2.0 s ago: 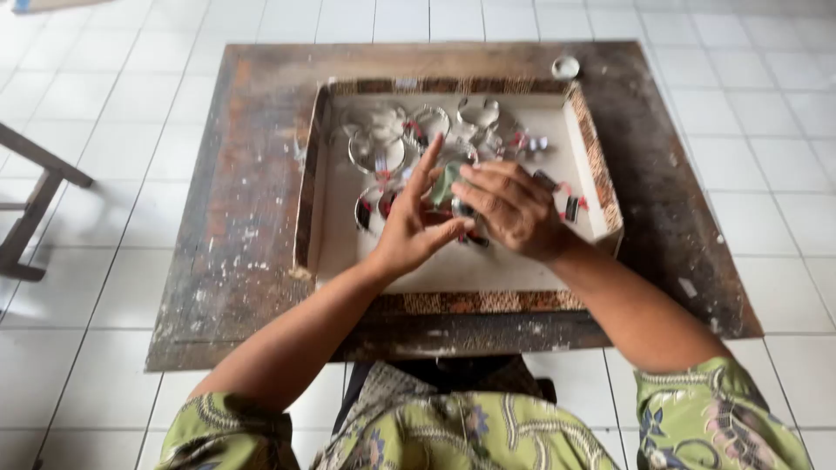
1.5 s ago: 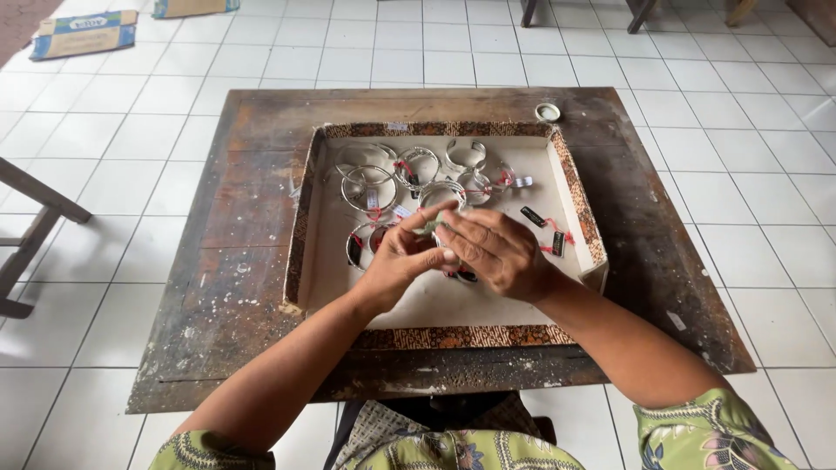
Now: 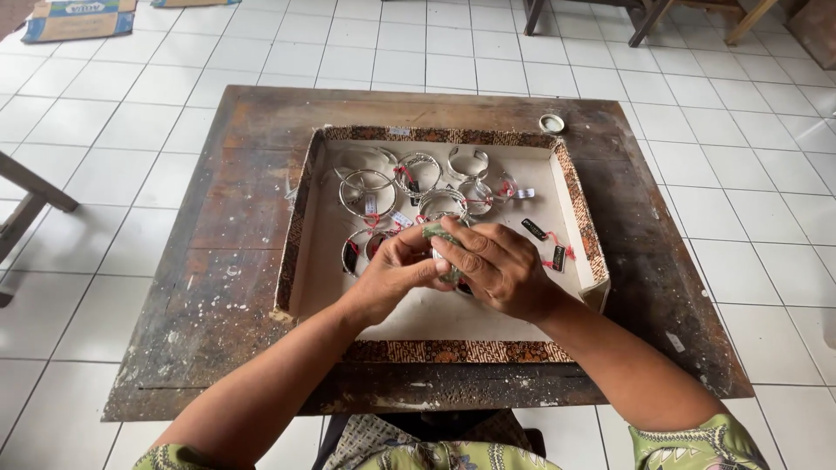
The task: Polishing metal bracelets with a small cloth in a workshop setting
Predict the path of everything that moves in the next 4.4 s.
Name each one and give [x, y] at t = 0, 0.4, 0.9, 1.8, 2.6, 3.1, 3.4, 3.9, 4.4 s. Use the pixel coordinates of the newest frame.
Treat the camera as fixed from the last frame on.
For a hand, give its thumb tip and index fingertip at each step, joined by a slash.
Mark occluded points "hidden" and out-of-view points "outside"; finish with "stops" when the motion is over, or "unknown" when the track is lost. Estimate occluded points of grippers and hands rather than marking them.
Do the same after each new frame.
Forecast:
left hand: [453, 265]/[454, 222] [445, 273]/[450, 236] [457, 289]/[463, 251] [457, 286]/[460, 263] [460, 279]/[466, 250] [459, 283]/[462, 241] [450, 271]/[461, 237] [442, 269]/[438, 225] [455, 281]/[440, 229]

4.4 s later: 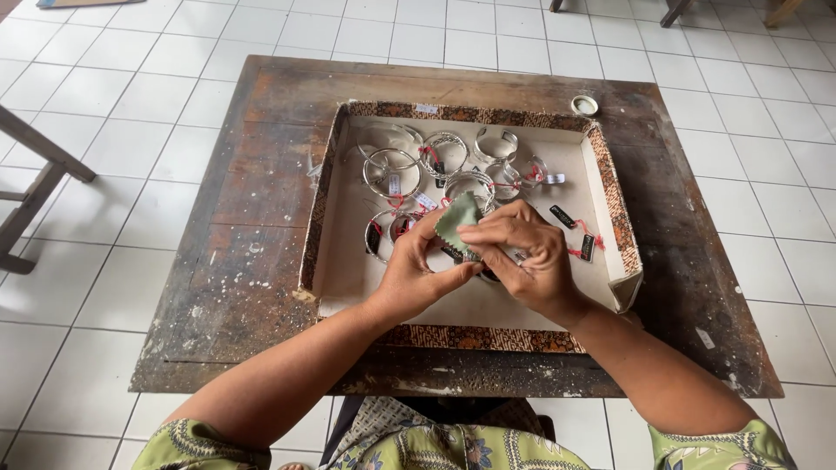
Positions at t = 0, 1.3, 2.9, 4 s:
silver cuff bracelet with dark stone: [470, 256] [470, 252] hidden [495, 211]
small green polishing cloth: [457, 223] [469, 237] hidden [483, 197]
right hand: [471, 245]/[462, 239] [484, 243]/[467, 223] unknown

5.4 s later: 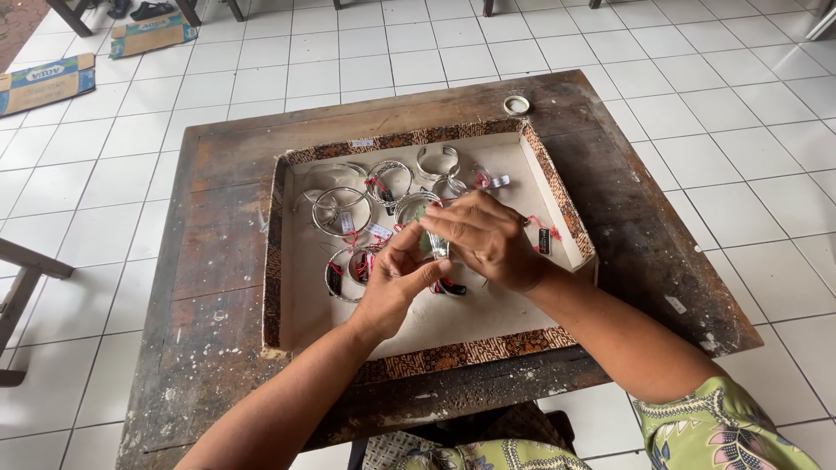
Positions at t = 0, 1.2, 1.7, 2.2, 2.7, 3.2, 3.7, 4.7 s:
silver cuff bracelet with dark stone: [439, 243] [434, 255] [442, 264] [437, 269] [439, 276] [444, 253] [444, 256] [441, 249]
small green polishing cloth: [430, 239] [453, 248] [445, 253] [415, 245] [420, 238] [424, 232] [437, 250] [428, 249]
left hand: [442, 267]/[429, 221] [430, 244]/[449, 220] [429, 244]/[447, 222] [438, 258]/[445, 238] [456, 267]/[458, 255] [442, 246]/[446, 240] [454, 259]/[455, 254] [460, 273]/[415, 198]
right hand: [441, 232]/[423, 219] [446, 247]/[418, 227] [447, 241]/[430, 229] [430, 257]/[412, 245] [442, 260]/[422, 247] [448, 237]/[421, 224] [443, 242]/[429, 225] [444, 235]/[424, 223]

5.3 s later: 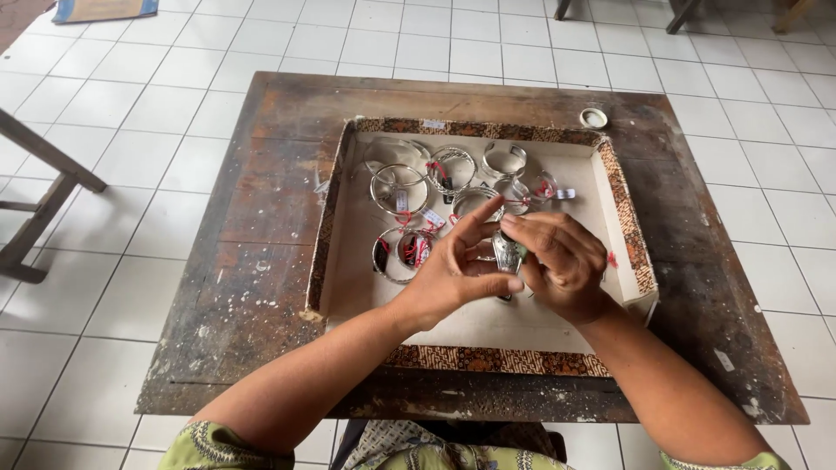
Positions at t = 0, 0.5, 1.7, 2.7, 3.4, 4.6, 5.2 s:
small green polishing cloth: [517, 245] [523, 251] [502, 241] [506, 235] [497, 239] [503, 235] [493, 250]
left hand: [519, 289]/[498, 200] [508, 276]/[496, 216] [511, 289]/[492, 216] [509, 272]/[503, 208] [512, 276]/[497, 199] [512, 279]/[504, 207] [510, 274]/[502, 212]
right hand: [521, 242]/[496, 226] [507, 255]/[505, 227] [502, 248]/[507, 233] [524, 235]/[501, 218] [515, 227]/[498, 218] [509, 233]/[503, 228] [505, 259]/[502, 230]

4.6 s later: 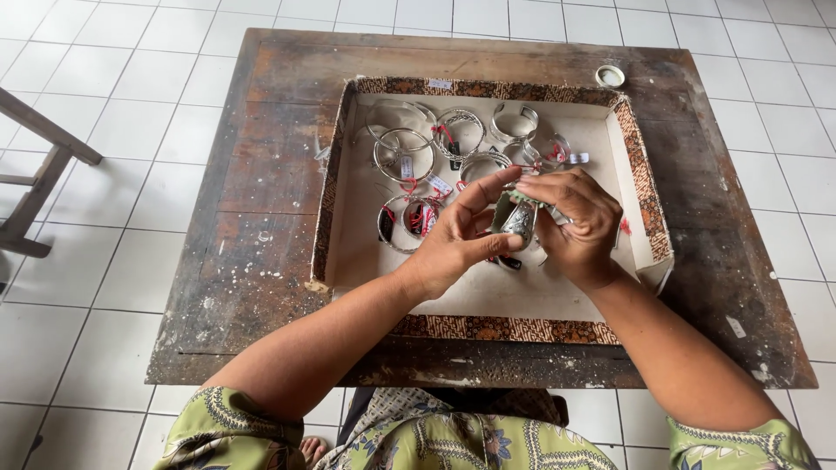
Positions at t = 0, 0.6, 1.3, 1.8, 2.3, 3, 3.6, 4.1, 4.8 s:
silver cuff bracelet with dark stone: [519, 223] [520, 233] [517, 217] [516, 224] [515, 240] [519, 228] [516, 248] [519, 229] [521, 241]
small green polishing cloth: [515, 200] [505, 216] [520, 192] [517, 201] [515, 213] [524, 204] [512, 224] [533, 203] [513, 222]
left hand: [524, 246]/[515, 171] [522, 241]/[513, 176] [518, 240]/[500, 164] [526, 237]/[504, 169] [520, 231]/[505, 171] [520, 243]/[497, 170] [524, 245]/[510, 177] [537, 249]/[515, 164] [516, 238]/[506, 170]
right hand: [522, 197]/[515, 193] [518, 225]/[514, 195] [521, 193]/[517, 190] [534, 206]/[520, 197] [527, 207]/[511, 208] [533, 206]/[520, 197] [537, 216]/[513, 213] [542, 203]/[529, 197] [538, 212]/[516, 214]

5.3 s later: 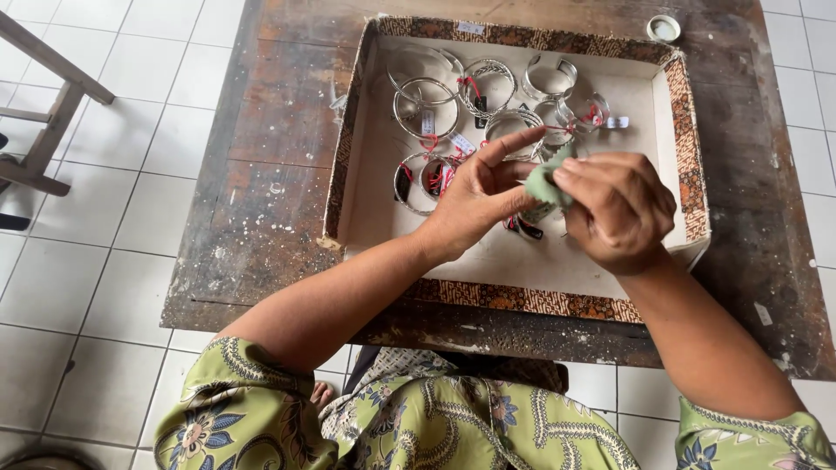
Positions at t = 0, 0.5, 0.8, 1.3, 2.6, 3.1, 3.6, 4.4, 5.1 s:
silver cuff bracelet with dark stone: [539, 211] [553, 202] [560, 199] [547, 203] [553, 192] [556, 182] [558, 189] [556, 184] [540, 183]
small green polishing cloth: [549, 183] [553, 170] [561, 168] [545, 169] [542, 160] [550, 149] [556, 154] [547, 145] [529, 144]
left hand: [549, 200]/[542, 128] [555, 201]/[553, 130] [565, 220]/[556, 127] [553, 206]/[559, 143] [549, 206]/[546, 160] [553, 202]/[540, 121] [558, 219]/[553, 137] [558, 209]/[558, 132] [540, 192]/[548, 125]
right hand: [578, 173]/[555, 169] [558, 177]/[564, 161] [574, 170]/[571, 161] [558, 167]/[556, 163] [563, 167]/[550, 155] [574, 149]/[560, 146] [577, 165]/[565, 150] [562, 161]/[559, 143] [563, 160]/[548, 135]

